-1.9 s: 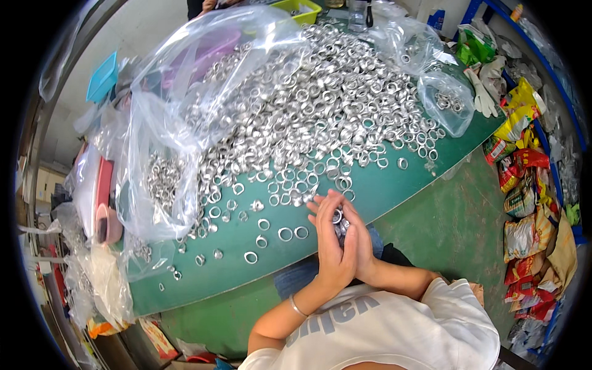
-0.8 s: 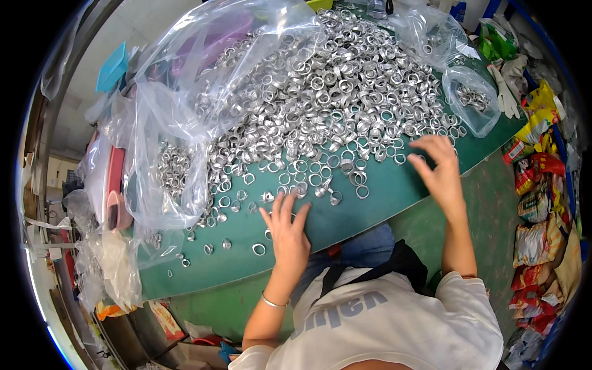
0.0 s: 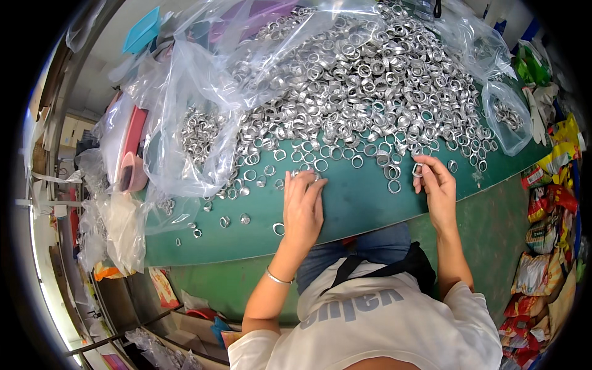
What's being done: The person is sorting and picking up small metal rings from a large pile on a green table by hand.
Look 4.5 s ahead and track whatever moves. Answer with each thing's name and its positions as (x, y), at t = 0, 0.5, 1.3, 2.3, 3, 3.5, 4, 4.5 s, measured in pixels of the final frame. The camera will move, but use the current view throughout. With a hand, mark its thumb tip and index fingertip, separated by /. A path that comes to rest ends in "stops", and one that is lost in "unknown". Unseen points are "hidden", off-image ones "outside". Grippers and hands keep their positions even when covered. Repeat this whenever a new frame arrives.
silver ring: hidden (295, 182) (307, 220) hidden hidden hidden hidden hidden
silver ring with broad face: hidden hidden (329, 193) (329, 193) (326, 201) (326, 200) (322, 209) (342, 187)
silver ring: hidden hidden hidden (298, 214) (303, 210) (304, 208) (298, 209) (306, 204)
left hand: (314, 189)/(319, 179) (289, 179)/(290, 168) (301, 221)/(307, 198) (300, 224)/(293, 206) (303, 223)/(296, 200) (301, 222)/(298, 199) (296, 224)/(286, 210) (304, 215)/(302, 207)
right hand: (419, 168)/(415, 159) (415, 167)/(417, 152) (359, 193)/(357, 164) (340, 196)/(334, 176) (334, 210)/(331, 201) (335, 210)/(333, 204) (330, 217)/(331, 210) (355, 184)/(346, 190)

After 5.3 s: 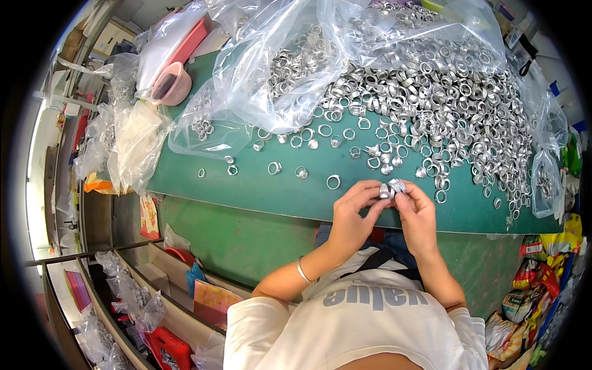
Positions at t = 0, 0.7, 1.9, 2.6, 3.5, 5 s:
small bunch of silver rings: hidden (384, 208) (401, 177) hidden (404, 189) (397, 210)
silver ring: hidden hidden (473, 181) (457, 169) (453, 170) (433, 169)
left hand: (384, 200)/(385, 186) (374, 187)/(392, 190) (417, 178)/(415, 173) (426, 166)/(429, 156) (413, 179)/(421, 170) (403, 193)/(411, 186)
right hand: (397, 194)/(391, 183) (386, 220)/(390, 202) (479, 184)/(468, 162) (461, 174)/(464, 166) (455, 169)/(456, 165) (424, 176)/(427, 172)

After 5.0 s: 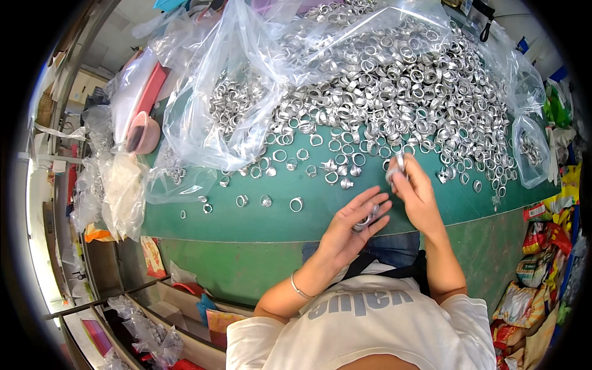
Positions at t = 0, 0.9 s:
small bunch of silver rings: (366, 218) (399, 191)
left hand: (368, 200)/(377, 190) (402, 198)/(403, 166)
right hand: (387, 179)/(390, 174) (402, 172)/(387, 163)

